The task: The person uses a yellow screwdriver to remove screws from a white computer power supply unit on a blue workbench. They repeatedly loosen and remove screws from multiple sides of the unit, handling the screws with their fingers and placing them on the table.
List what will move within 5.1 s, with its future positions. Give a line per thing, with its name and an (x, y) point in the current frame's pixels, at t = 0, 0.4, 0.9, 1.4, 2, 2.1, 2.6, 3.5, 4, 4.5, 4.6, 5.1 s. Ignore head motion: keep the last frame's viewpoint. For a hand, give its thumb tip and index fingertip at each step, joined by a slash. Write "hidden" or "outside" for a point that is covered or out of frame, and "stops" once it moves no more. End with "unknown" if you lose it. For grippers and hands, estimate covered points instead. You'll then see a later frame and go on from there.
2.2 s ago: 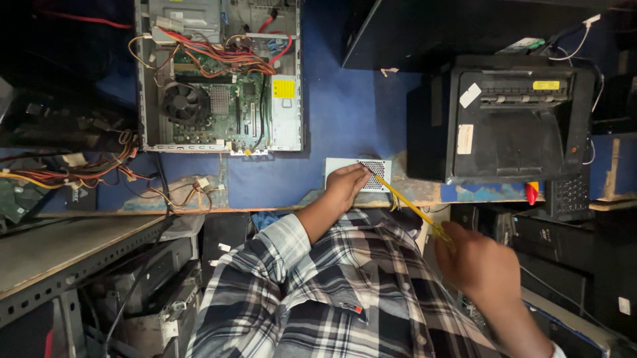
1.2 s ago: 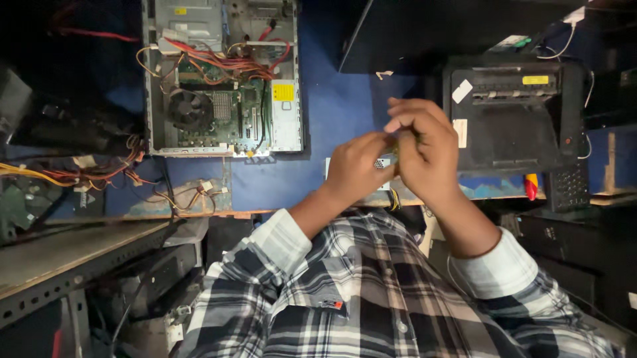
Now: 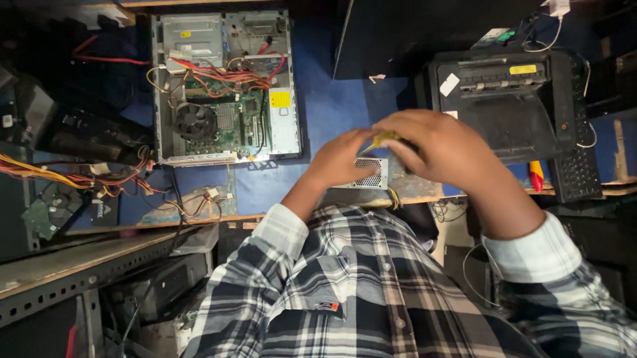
yellow screwdriver: (382, 139) (395, 133) (384, 134) (392, 136) (384, 173) (388, 164) (391, 141) (399, 123) (375, 149) (371, 148) (362, 155) (388, 126)
left hand: (371, 175)/(372, 135) (355, 188)/(356, 155) (355, 185)/(353, 152) (354, 189)/(353, 157) stops
right hand: (393, 148)/(383, 134) (370, 132)/(359, 131) (393, 118)/(377, 114) (371, 138)/(385, 151) (368, 166)/(378, 165) (363, 169)/(383, 167) (373, 122)/(378, 141) (393, 101)/(389, 114) (369, 152)/(369, 160) (372, 152)/(363, 141) (363, 163)/(357, 146) (359, 127)/(355, 130)

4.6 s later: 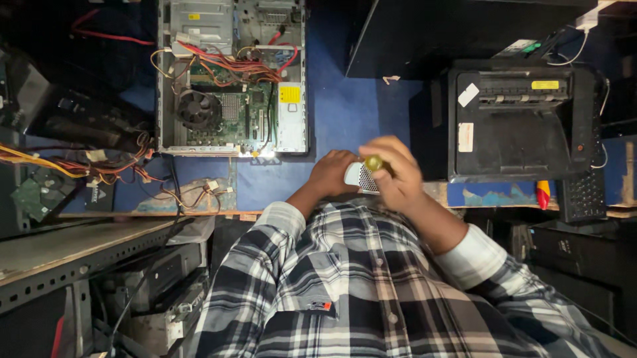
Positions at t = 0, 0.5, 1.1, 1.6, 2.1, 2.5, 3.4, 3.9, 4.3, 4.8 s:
yellow screwdriver: (372, 162) (401, 133) (402, 158) (404, 143) (386, 165) (406, 175) (548, 248) (553, 279) (527, 250) (504, 232)
left hand: (359, 192)/(360, 161) (357, 193)/(359, 161) (356, 194)/(357, 163) (356, 194)/(357, 163) (357, 193)/(354, 162) (357, 194)/(357, 163) (385, 27)/(384, 19) unknown
right hand: (372, 171)/(368, 152) (370, 132)/(366, 135) (406, 162)/(389, 153) (387, 138)/(393, 145) (358, 172)/(373, 176) (383, 160)/(394, 178) (628, 272)/(545, 245) outside/(554, 274) (588, 265)/(539, 249) (547, 245)/(515, 240)

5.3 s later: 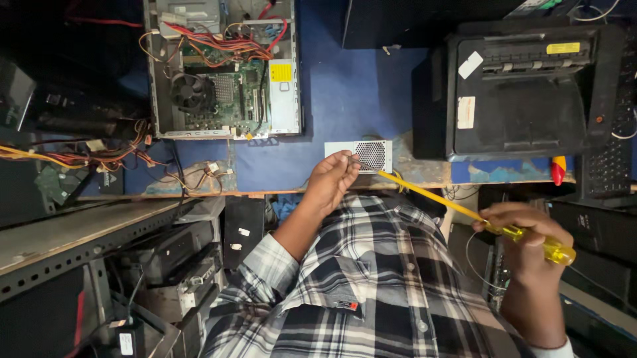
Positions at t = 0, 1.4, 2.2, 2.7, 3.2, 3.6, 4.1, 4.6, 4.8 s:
yellow screwdriver: (488, 223) (435, 255) (442, 182) (421, 161) (438, 165) (427, 185) (474, 181) (473, 231) (470, 233)
left hand: (344, 158)/(350, 156) (386, 181)/(390, 179) (378, 191)/(378, 174) (377, 179)/(381, 142) (379, 178)/(383, 141) (378, 178)/(384, 142) (379, 176)/(386, 143) (383, 175)/(385, 171) (385, 174)/(384, 171)
right hand: (536, 238)/(500, 221) (432, 265)/(435, 258) (429, 168)/(421, 166) (452, 162)/(425, 149) (449, 147)/(445, 169) (453, 194)/(442, 177) (506, 179)/(494, 175) (508, 230)/(497, 224) (488, 226)/(481, 220)

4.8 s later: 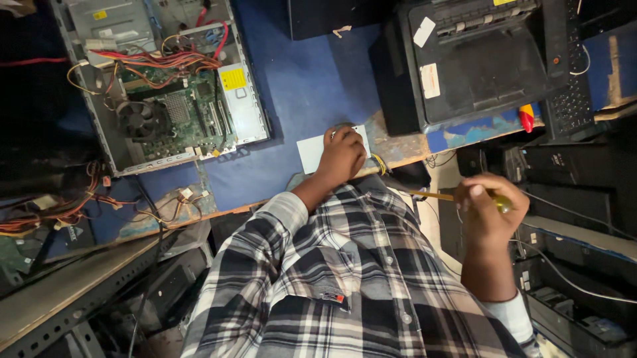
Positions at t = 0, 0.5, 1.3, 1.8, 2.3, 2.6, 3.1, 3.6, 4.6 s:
yellow screwdriver: (460, 199) (430, 161) (395, 122) (394, 125) (393, 123) (391, 125) (398, 121) (393, 152) (273, 167)
left hand: (364, 158)/(362, 156) (361, 168)/(372, 151) (364, 151)/(368, 145) (364, 151)/(367, 146) (365, 150)/(368, 145) (365, 152)/(368, 146) (371, 154)/(372, 141) (377, 158)/(379, 145) (333, 158)/(335, 150)
right hand: (475, 188)/(467, 184) (488, 155)/(456, 163) (394, 82)/(390, 108) (394, 84)/(389, 110) (392, 86)/(388, 111) (387, 93)/(385, 108) (405, 93)/(401, 132) (368, 161)/(376, 131) (349, 156)/(347, 147)

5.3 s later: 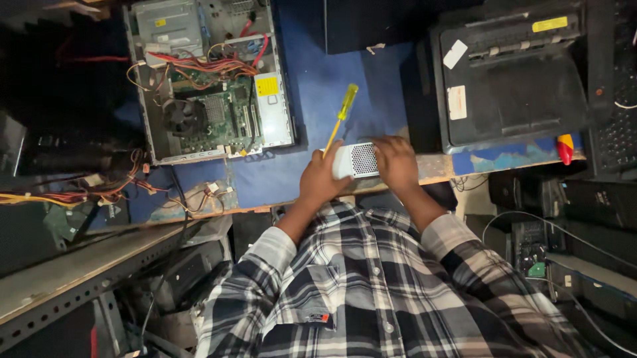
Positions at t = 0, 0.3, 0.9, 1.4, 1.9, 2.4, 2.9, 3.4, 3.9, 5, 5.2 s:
yellow screwdriver: (341, 116) (349, 124) (350, 121) (350, 139) (339, 139) (377, 116) (392, 121) (387, 120) (386, 126) (382, 138) (390, 147)
left hand: (346, 179)/(335, 143) (349, 185)/(341, 145) (349, 184)/(339, 144) (334, 176)/(328, 148) (327, 173)/(318, 151) (346, 155)/(348, 138) (371, 140)/(377, 127) (370, 137)/(375, 123) (369, 140)/(375, 129) (372, 144)/(373, 134) (370, 155)/(368, 132)
right hand: (374, 149)/(372, 139) (376, 156)/(375, 149) (375, 159)/(375, 152) (398, 38)/(410, 43) outside (381, 100)/(388, 76) (377, 125)/(394, 90) (375, 128)/(386, 96) (373, 138)/(381, 104) (373, 145)/(375, 122) (380, 139)/(383, 139)

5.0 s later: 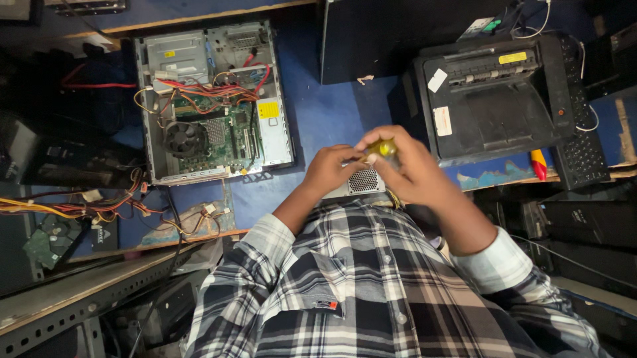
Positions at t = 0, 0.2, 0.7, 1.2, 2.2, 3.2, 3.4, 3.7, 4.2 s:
yellow screwdriver: (379, 151) (387, 159) (386, 169) (388, 143) (391, 151) (503, 185) (521, 204) (507, 234) (497, 250)
left hand: (366, 165)/(367, 155) (364, 176)/(361, 155) (350, 199)/(349, 164) (357, 200)/(351, 166) (354, 199)/(350, 168) (346, 179)/(342, 160) (328, 140)/(330, 132) (303, 103)/(303, 100) (297, 102)/(295, 101)
right hand: (370, 158)/(372, 137) (378, 152)/(380, 152) (372, 191)/(396, 184) (424, 117)/(404, 126) (383, 144)/(392, 162) (592, 191)/(556, 208) (534, 197)/(531, 207) (507, 217)/(500, 230) (491, 241)/(493, 253)

